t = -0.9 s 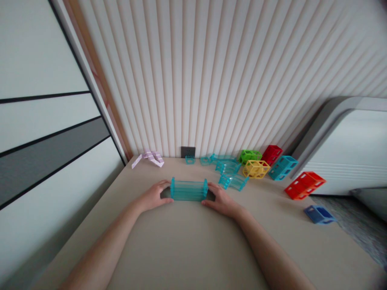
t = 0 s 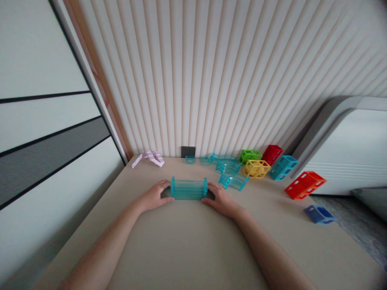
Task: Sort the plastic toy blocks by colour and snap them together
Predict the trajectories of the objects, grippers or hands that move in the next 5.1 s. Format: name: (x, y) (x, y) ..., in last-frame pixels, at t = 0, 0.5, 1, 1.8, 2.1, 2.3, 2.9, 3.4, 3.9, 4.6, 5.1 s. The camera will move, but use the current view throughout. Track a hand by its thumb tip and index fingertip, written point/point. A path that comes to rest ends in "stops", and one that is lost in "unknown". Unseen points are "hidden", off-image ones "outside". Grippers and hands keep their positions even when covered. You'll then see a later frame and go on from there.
long translucent teal tube block: (189, 189) (189, 190) (185, 188) (175, 185) (174, 184) (175, 184) (175, 184) (184, 180) stops
small translucent teal ring piece: (190, 160) (190, 160) (190, 160) (190, 160) (190, 160) (191, 162) (191, 167) (192, 181) (193, 209) (194, 213) (194, 201)
small translucent teal ring piece: (206, 160) (206, 160) (206, 160) (206, 160) (206, 160) (206, 161) hidden hidden (197, 200) (196, 201) (186, 189)
left hand: (173, 198)/(175, 185) (172, 198)/(175, 186) (170, 196)/(173, 184) (161, 192)/(163, 179) (161, 192)/(163, 179) (160, 192)/(163, 179) (160, 191)/(163, 178) (169, 191)/(169, 178) (163, 186)/(165, 173) (190, 218)/(195, 191) (188, 195)/(187, 182)
right hand: (202, 201)/(201, 188) (202, 201)/(199, 190) (204, 199)/(199, 188) (201, 173)/(197, 165) (194, 167)/(191, 160) (194, 168)/(193, 165) (193, 172)/(194, 171) (212, 164)/(213, 168) (202, 200)/(198, 206) (196, 213)/(193, 212) (197, 208)/(203, 206)

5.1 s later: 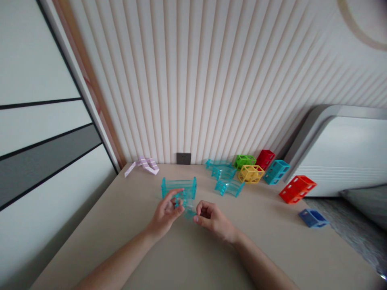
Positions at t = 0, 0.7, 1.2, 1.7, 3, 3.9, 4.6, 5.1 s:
small translucent teal ring piece: (181, 199) (190, 205) (190, 203) (188, 202) (190, 202) (190, 206) (191, 207) (188, 205)
left hand: (184, 205)/(183, 191) (192, 218)/(188, 201) (185, 205)/(187, 197) (186, 207)/(186, 196) (187, 210)/(187, 199) (189, 215)/(187, 204) (191, 215)/(190, 208) (183, 204)/(186, 195)
right hand: (192, 219)/(199, 216) (195, 216)/(187, 207) (199, 214)/(189, 208) (195, 220)/(184, 212) (194, 213)/(193, 199) (196, 216)/(192, 200) (195, 214)/(192, 198) (193, 217)/(195, 193)

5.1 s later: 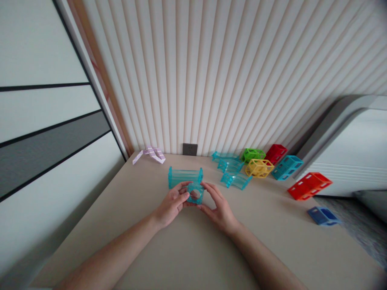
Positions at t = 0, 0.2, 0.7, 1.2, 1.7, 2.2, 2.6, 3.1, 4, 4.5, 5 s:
long translucent teal tube block: (185, 177) (185, 177) (185, 177) (185, 177) (185, 177) (185, 177) (185, 177) (185, 179) (189, 180) (191, 181) (218, 195)
small translucent teal ring piece: (195, 194) (193, 195) (195, 199) (195, 202) (196, 201) (197, 200) (196, 201) (195, 204) (196, 205) (196, 209) (208, 237)
small translucent teal ring piece: (195, 193) (193, 194) (195, 198) (195, 200) (196, 200) (197, 199) (196, 200) (195, 202) (196, 203) (196, 207) (208, 235)
left hand: (189, 192)/(192, 184) (189, 192)/(191, 182) (193, 198)/(193, 190) (195, 198)/(194, 190) (195, 200)/(196, 189) (168, 176)/(163, 168) (173, 180)/(162, 162) (173, 188)/(170, 176) (176, 189)/(174, 180) (178, 189)/(175, 181) (201, 205)/(198, 192)
right hand: (199, 205)/(201, 183) (198, 206)/(199, 184) (196, 208)/(195, 186) (194, 210)/(192, 190) (195, 211)/(193, 189) (197, 211)/(193, 190) (196, 213)/(192, 191) (195, 215)/(191, 193) (196, 217)/(191, 194) (195, 223)/(191, 196) (210, 259)/(201, 221)

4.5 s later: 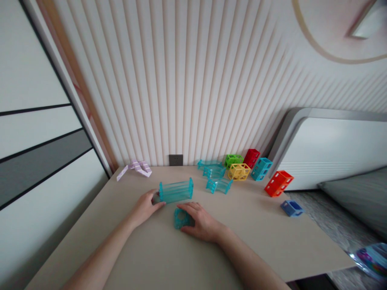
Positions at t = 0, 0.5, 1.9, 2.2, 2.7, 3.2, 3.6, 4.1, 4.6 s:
long translucent teal tube block: (177, 191) (202, 202) (257, 193) stops
small translucent teal ring piece: (182, 218) (195, 244) (246, 245) (246, 242) (222, 205) (216, 204) (214, 205) (219, 204) (222, 206)
small translucent teal ring piece: (182, 217) (195, 242) (246, 244) (246, 241) (222, 204) (216, 202) (214, 203) (219, 202) (222, 205)
left hand: (165, 201)/(162, 194) (187, 214)/(185, 202) (246, 202)/(240, 193) (243, 205)/(237, 192) (209, 212)/(212, 197) (210, 212)/(212, 195) (210, 213)/(212, 195) (215, 212)/(215, 194) (219, 216)/(216, 194)
right hand: (182, 233)/(177, 206) (196, 266)/(187, 229) (243, 265)/(233, 230) (243, 261)/(234, 227) (222, 217)/(217, 196) (216, 215)/(212, 194) (243, 210)/(244, 218) (243, 203)/(246, 209) (245, 204)/(246, 211)

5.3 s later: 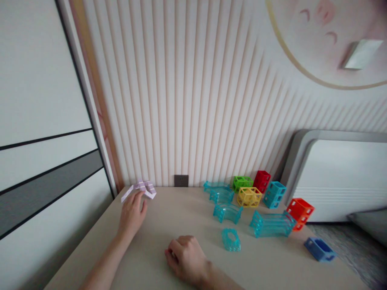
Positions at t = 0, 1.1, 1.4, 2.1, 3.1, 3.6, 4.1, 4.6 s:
purple and white snake puzzle: (141, 188) (153, 191) (178, 209) (183, 220) (181, 224) (180, 222) (187, 214) (189, 213)
left hand: (146, 199)/(147, 191) (134, 200)/(135, 196) (156, 212)/(158, 206) (165, 216)/(173, 211) (165, 214)/(169, 207) (166, 222)/(165, 205) (174, 226)/(170, 208) (174, 226)/(177, 216)
right hand: (168, 251)/(172, 256) (180, 238)/(178, 236) (183, 235)/(197, 207) (188, 243)/(190, 219) (185, 250)/(185, 219) (189, 231)/(191, 210) (193, 223)/(194, 219) (196, 218)/(196, 218)

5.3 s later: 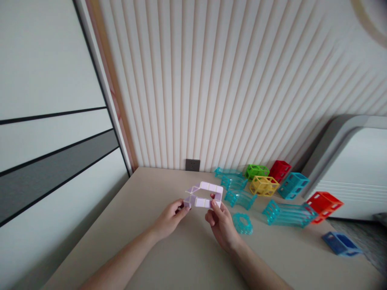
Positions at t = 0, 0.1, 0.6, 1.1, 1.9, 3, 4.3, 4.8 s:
purple and white snake puzzle: (204, 196) (204, 196) (203, 201) (207, 200) (204, 202) (201, 204) (210, 223) (205, 234)
left hand: (190, 206)/(192, 207) (189, 205)/(191, 204) (181, 206)/(187, 200) (187, 207)/(193, 198) (197, 226)/(199, 215) (197, 228)/(202, 227) (191, 212)/(191, 219) (189, 211)/(192, 222)
right hand: (212, 199)/(210, 198) (213, 199)/(209, 196) (200, 215)/(197, 209) (203, 210)/(201, 208) (210, 204)/(203, 207) (206, 215)/(198, 209) (201, 214)/(203, 206) (200, 218)/(200, 208)

